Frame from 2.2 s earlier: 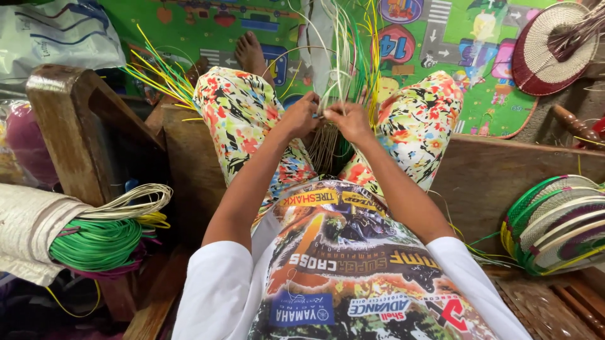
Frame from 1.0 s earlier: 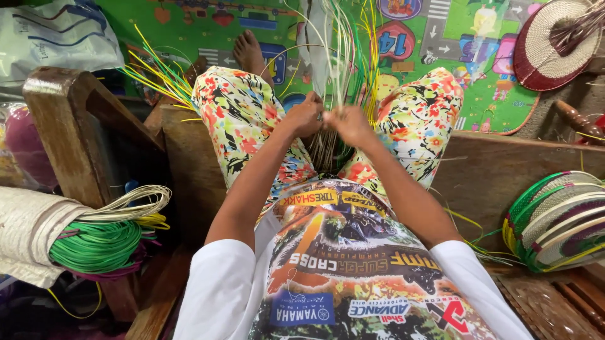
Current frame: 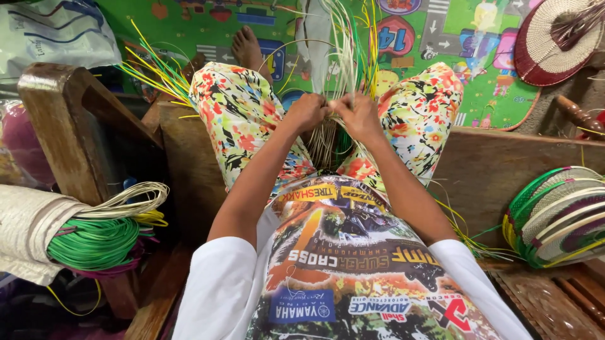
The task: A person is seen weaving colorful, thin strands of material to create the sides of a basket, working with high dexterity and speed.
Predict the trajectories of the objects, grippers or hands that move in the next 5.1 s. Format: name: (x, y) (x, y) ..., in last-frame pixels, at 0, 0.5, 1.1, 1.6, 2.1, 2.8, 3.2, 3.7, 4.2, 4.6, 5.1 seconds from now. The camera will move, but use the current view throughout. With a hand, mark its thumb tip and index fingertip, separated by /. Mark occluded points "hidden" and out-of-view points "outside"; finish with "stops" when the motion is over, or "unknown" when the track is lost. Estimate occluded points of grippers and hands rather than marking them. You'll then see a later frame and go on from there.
left hand: (330, 108)/(319, 114) (326, 110)/(325, 109) (326, 119)/(323, 114) (327, 119)/(324, 118) (326, 109)/(321, 119) (327, 115)/(320, 121) (325, 123)/(325, 123) (331, 114)/(327, 121) (329, 122)/(327, 122) (334, 119)/(325, 118) (329, 117)/(324, 117)
right hand: (328, 104)/(333, 109) (329, 105)/(333, 121) (337, 118)/(347, 113) (344, 79)/(345, 102) (331, 109)/(336, 105) (327, 111)/(331, 109) (329, 110)/(335, 112) (367, 65)/(361, 65) (334, 102)/(341, 104) (347, 80)/(351, 87) (328, 130)/(335, 126)

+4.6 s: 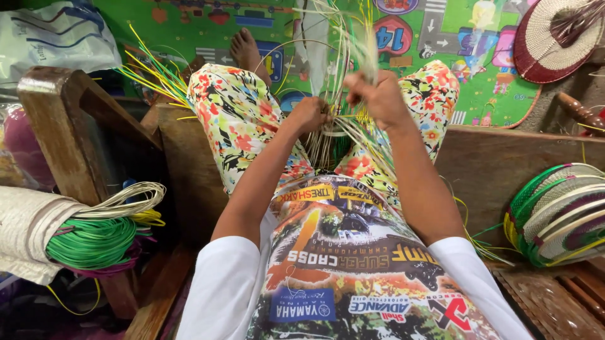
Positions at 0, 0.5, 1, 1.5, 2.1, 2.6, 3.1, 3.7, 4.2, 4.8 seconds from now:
right hand: (343, 79)/(347, 86) (325, 130)/(332, 125) (341, 136)/(344, 139) (346, 78)/(352, 68) (324, 143)/(326, 133) (331, 112)/(337, 121) (330, 125)/(335, 122) (337, 114)/(343, 112) (355, 67)/(359, 58) (336, 132)/(341, 137)

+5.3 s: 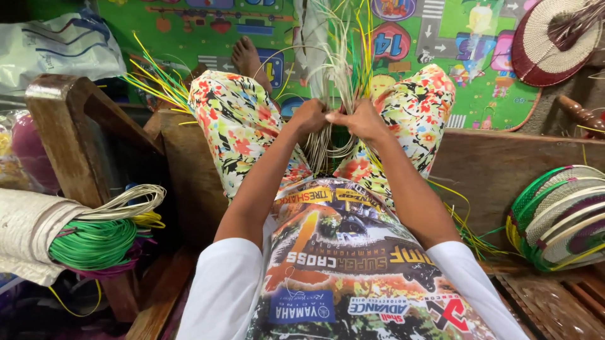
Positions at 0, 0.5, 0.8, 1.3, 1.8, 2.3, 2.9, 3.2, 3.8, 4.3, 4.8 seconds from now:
partly woven basket with cream, green and yellow strands: (334, 117) (335, 118) (339, 116) stops
left hand: (339, 118)/(324, 125) (338, 131)/(326, 118) (335, 121)/(323, 122) (339, 122)/(332, 116) (339, 117)/(331, 119) (338, 124)/(330, 115) (342, 119)/(330, 119) (343, 115)/(331, 121) (345, 124)/(336, 121) (348, 122)/(339, 118) (345, 125)/(335, 124)
right hand: (331, 113)/(339, 114) (331, 111)/(345, 112) (343, 99)/(350, 95) (342, 126)/(353, 124) (354, 86)/(359, 80) (347, 125)/(358, 124) (342, 118)/(353, 124) (362, 72)/(360, 68) (352, 134)/(356, 135) (342, 104)/(354, 93) (349, 130)/(357, 135)

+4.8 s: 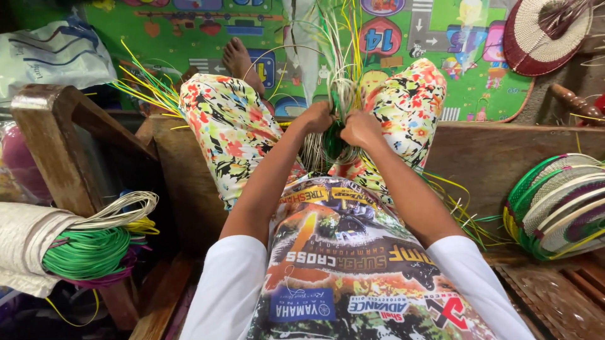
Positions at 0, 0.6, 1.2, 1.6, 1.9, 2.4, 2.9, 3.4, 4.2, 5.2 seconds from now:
left hand: (339, 124)/(329, 123) (342, 111)/(329, 113) (343, 119)/(332, 117) (346, 122)/(337, 118) (342, 123)/(333, 119) (343, 122)/(335, 121) (341, 114)/(325, 120) (339, 120)/(333, 119) (339, 121)/(332, 120) (347, 123)/(336, 118)
right hand: (343, 130)/(351, 134) (333, 118)/(344, 116) (353, 83)/(361, 81) (340, 106)/(348, 103) (348, 131)/(360, 124) (343, 131)/(357, 130) (353, 94)/(357, 83) (338, 109)/(342, 105) (342, 159)/(349, 154) (345, 122)/(348, 130)

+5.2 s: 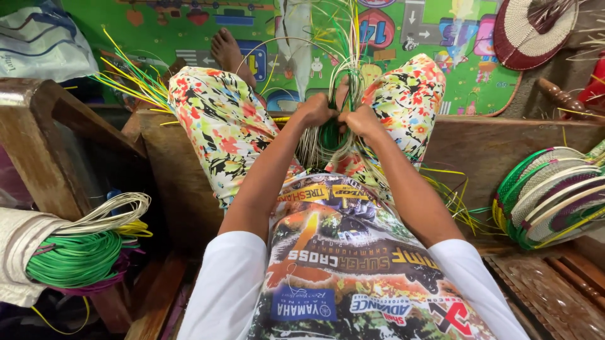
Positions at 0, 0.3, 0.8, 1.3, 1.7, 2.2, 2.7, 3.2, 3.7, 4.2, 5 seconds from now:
partly woven basket with cream, green and yellow strands: (337, 117) (338, 115) (346, 112) (343, 114) (340, 114) (340, 114) (341, 113) (342, 115) (347, 111) stops
right hand: (338, 117)/(342, 125) (335, 123)/(349, 112) (356, 82)/(358, 88) (355, 100)/(354, 107) (348, 102)/(356, 101) (341, 106)/(341, 117) (349, 94)/(358, 89) (342, 100)/(356, 105) (359, 76)/(365, 79) (346, 101)/(355, 96) (353, 102)/(356, 100)

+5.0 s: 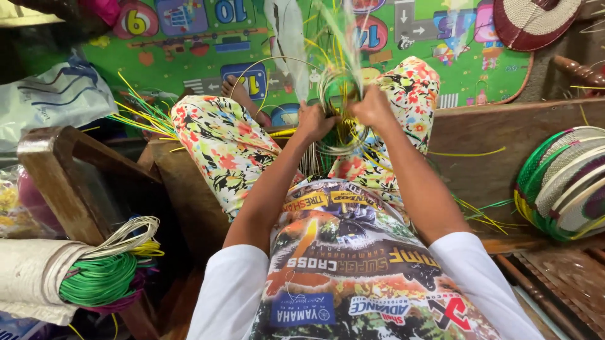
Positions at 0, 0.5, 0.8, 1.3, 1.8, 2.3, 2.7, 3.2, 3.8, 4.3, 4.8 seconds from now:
left hand: (341, 120)/(323, 123) (344, 123)/(327, 115) (343, 119)/(330, 120) (348, 122)/(333, 119) (343, 118)/(323, 124) (350, 118)/(332, 121) (335, 120)/(324, 125) (338, 114)/(331, 119) (347, 120)/(336, 115) (336, 122)/(330, 122) (346, 115)/(328, 121)
right hand: (343, 108)/(345, 106) (341, 123)/(352, 121) (352, 130)/(358, 117) (343, 92)/(352, 96) (359, 95)/(367, 93) (349, 103)/(355, 97) (336, 113)/(347, 110) (343, 113)/(354, 119) (340, 131)/(352, 128) (348, 125)/(357, 115) (348, 88)/(358, 88)

